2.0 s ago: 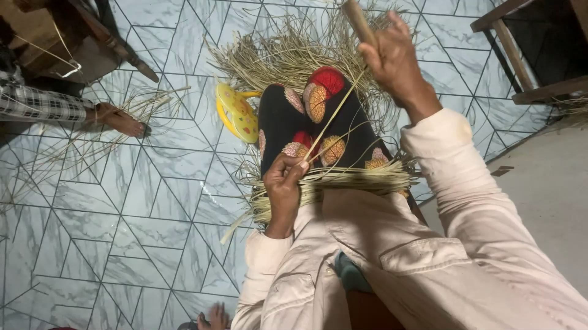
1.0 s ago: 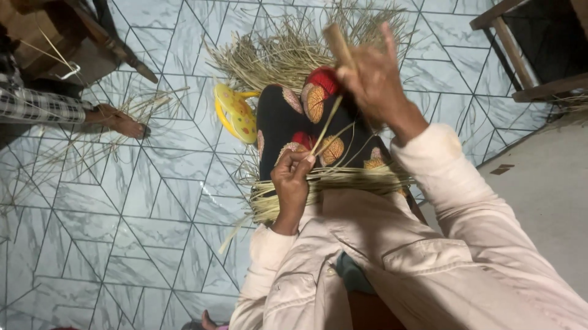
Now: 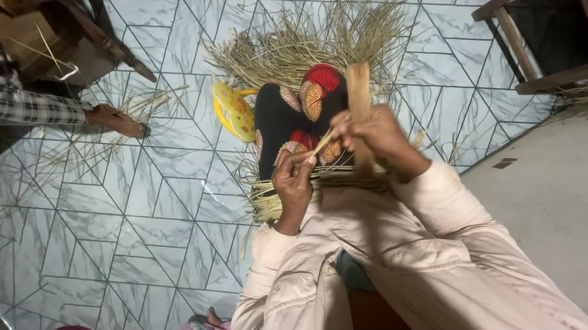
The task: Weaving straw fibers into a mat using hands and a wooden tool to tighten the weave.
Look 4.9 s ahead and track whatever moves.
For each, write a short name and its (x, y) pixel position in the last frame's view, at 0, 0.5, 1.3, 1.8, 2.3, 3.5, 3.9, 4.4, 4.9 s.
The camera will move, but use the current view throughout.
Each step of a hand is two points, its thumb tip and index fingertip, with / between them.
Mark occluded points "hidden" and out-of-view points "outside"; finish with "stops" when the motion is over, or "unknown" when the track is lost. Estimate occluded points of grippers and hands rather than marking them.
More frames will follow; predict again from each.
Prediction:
flat wooden tool: (360, 119) (352, 118) (349, 136) (350, 135) (348, 109) (349, 91) (330, 133) (330, 120) (349, 124)
small bunch of straw strips: (317, 149) (320, 146) (328, 156) (323, 158) (325, 144) (321, 139) (320, 147) (317, 142) (323, 145)
left hand: (314, 157)/(313, 152) (319, 158)/(320, 153) (332, 157)/(321, 145) (334, 144)/(324, 145) (325, 153)/(323, 158) (321, 147)/(322, 152) (322, 147)/(323, 148) (319, 147)/(319, 150) (323, 149)/(326, 149)
right hand: (340, 127)/(339, 130) (346, 131)/(338, 130) (328, 140)/(337, 132) (327, 139)/(338, 133) (336, 110)/(344, 107) (337, 95)/(343, 88) (329, 138)/(313, 124) (325, 130)/(328, 114) (324, 144)/(324, 139)

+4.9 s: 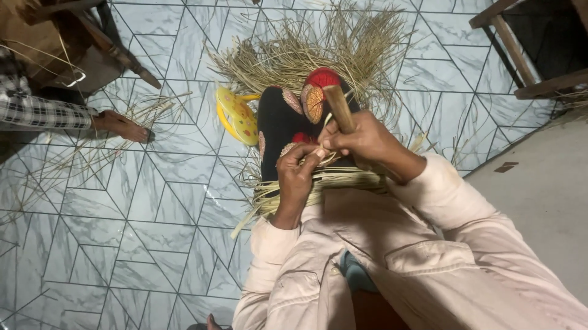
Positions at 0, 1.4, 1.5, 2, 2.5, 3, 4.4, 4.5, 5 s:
flat wooden tool: (348, 126) (374, 123) (369, 118) (346, 96) (381, 73) hidden (334, 131) (332, 133) (324, 129)
small bunch of straw strips: (323, 147) (312, 141) (319, 142) (330, 148) (325, 149) (318, 143) (323, 151) (322, 154) (318, 152)
left hand: (323, 150)/(326, 151) (312, 149)/(317, 153) (322, 149)/(321, 153) (329, 155)/(328, 159) (315, 166)/(320, 166) (315, 156)/(317, 157) (335, 155)/(331, 153) (339, 158)/(335, 155) (328, 146)/(330, 152)
right hand: (324, 145)/(324, 140) (354, 128)/(347, 124) (329, 160)/(319, 142) (326, 93)/(336, 87) (358, 55)/(361, 60) (316, 128)/(318, 121) (317, 132)/(341, 135) (313, 138)/(338, 143) (303, 134)/(327, 136)

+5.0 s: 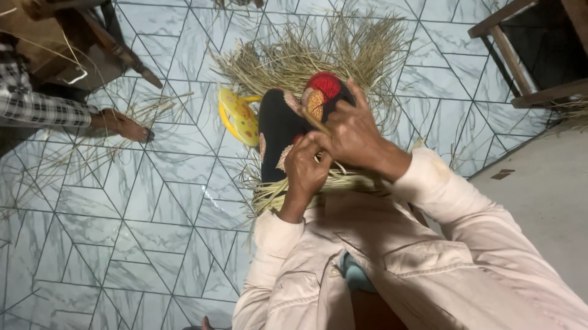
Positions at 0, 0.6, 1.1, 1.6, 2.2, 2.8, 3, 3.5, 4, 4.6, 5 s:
flat wooden tool: (327, 131) (324, 120) (373, 82) (375, 77) (387, 85) (339, 129) (336, 137) (344, 122) (364, 86) (334, 123) (350, 113)
small bunch of straw strips: (320, 154) (317, 150) (322, 154) (317, 153) (317, 139) (318, 143) (316, 148) (319, 150) (310, 148) (311, 149) (297, 135)
left hand: (330, 148)/(332, 154) (327, 143)/(326, 144) (315, 168)/(311, 176) (310, 166)/(306, 175) (319, 144)/(317, 136) (318, 145)/(316, 147) (316, 147)/(317, 152) (317, 158)/(323, 161) (302, 155)/(308, 158) (308, 156)/(313, 157) (290, 135)/(277, 117)
right hand: (306, 136)/(330, 139) (306, 122)/(334, 140) (344, 65)/(369, 89) (346, 62)/(369, 76) (351, 72)/(377, 88) (330, 138)/(328, 129) (330, 145)/(330, 137) (335, 136)/(340, 127) (344, 102)/(344, 84) (327, 127)/(331, 119) (326, 122)/(329, 119)

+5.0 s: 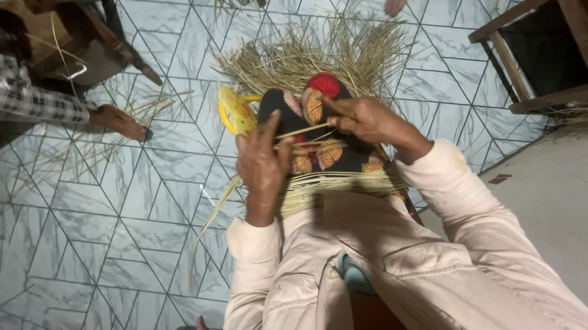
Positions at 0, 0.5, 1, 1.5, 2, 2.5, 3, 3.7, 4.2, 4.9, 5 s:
flat wooden tool: (349, 112) (331, 128) (353, 118) (342, 155) (348, 144) (387, 109) (359, 141) (361, 130) (456, 86) (402, 113) (445, 93)
small bunch of straw strips: (296, 133) (274, 160) (306, 131) (314, 140) (312, 145) (307, 153) (329, 125) (313, 140) (280, 170) (361, 127) (367, 115)
left hand: (289, 133)/(276, 114) (323, 135)/(314, 131) (301, 135)/(302, 131) (307, 136)/(312, 136) (308, 151)/(311, 151) (292, 171)/(295, 171) (324, 125)/(322, 120) (314, 155)/(311, 157) (254, 173)/(252, 178) (344, 115)/(350, 100) (337, 106)/(339, 92)
right hand: (325, 121)/(328, 118) (332, 136)/(335, 125) (332, 116)/(335, 129) (331, 154)/(314, 127) (338, 139)/(323, 118) (372, 96)/(363, 75) (347, 132)/(330, 116) (350, 121)/(336, 107) (446, 48)/(444, 28) (382, 121)/(374, 105) (421, 92)/(419, 83)

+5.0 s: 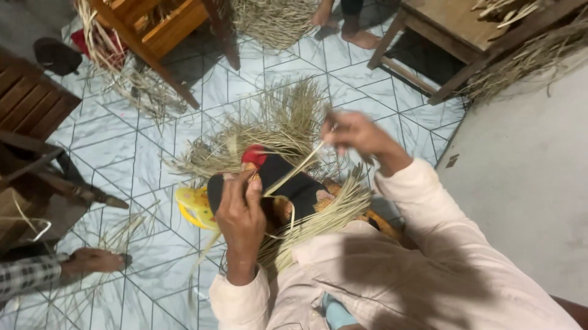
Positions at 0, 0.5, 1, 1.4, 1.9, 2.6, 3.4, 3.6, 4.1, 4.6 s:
flat wooden tool: (342, 133) (305, 189) (360, 81) (313, 116) (311, 90) (322, 163) (282, 165) (271, 179) (260, 179) (272, 142)
small bunch of straw strips: (288, 175) (231, 240) (262, 176) (272, 168) (257, 173) (274, 178) (261, 184) (268, 193) (278, 156) (263, 194)
left hand: (254, 182)/(255, 169) (300, 207)/(297, 199) (244, 191)/(240, 165) (269, 207)/(262, 187) (245, 207)/(265, 206) (276, 197)/(270, 193) (269, 195)/(261, 194) (277, 198)/(269, 196) (270, 197)/(274, 201) (241, 269)/(243, 274)
right hand: (324, 140)/(320, 133) (299, 220)/(276, 182) (360, 87)/(346, 55) (299, 127)/(296, 124) (310, 103)/(302, 67) (298, 183)/(292, 186) (272, 175)/(259, 183) (258, 189)/(251, 202) (247, 196)/(264, 186) (261, 143)/(276, 141)

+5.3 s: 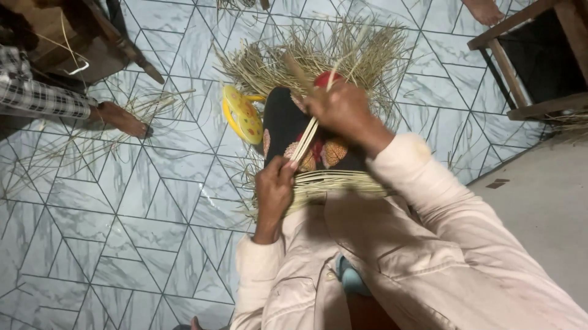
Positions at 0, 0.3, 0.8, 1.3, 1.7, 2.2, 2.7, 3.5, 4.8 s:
flat wooden tool: (314, 95) (324, 74) (362, 61) (373, 110) (338, 121) (354, 112) (348, 127) (337, 152) (358, 110)
small bunch of straw strips: (310, 131) (311, 124) (292, 128) (311, 121) (321, 116) (320, 120) (328, 114) (329, 114) (325, 128)
left hand: (295, 163)/(300, 169) (286, 169)/(292, 176) (275, 172)/(278, 177) (306, 148)/(311, 149) (319, 146)/(321, 150) (311, 143)/(319, 145) (318, 145)/(326, 147) (323, 141)/(326, 143) (322, 148)/(319, 139)
right hand: (302, 109)/(313, 115) (313, 75)/(317, 88) (346, 65)/(329, 58) (345, 125)/(341, 121) (326, 126)/(327, 117) (327, 131)/(331, 122) (323, 131)/(325, 118) (325, 135)/(328, 130) (337, 122)/(326, 115)

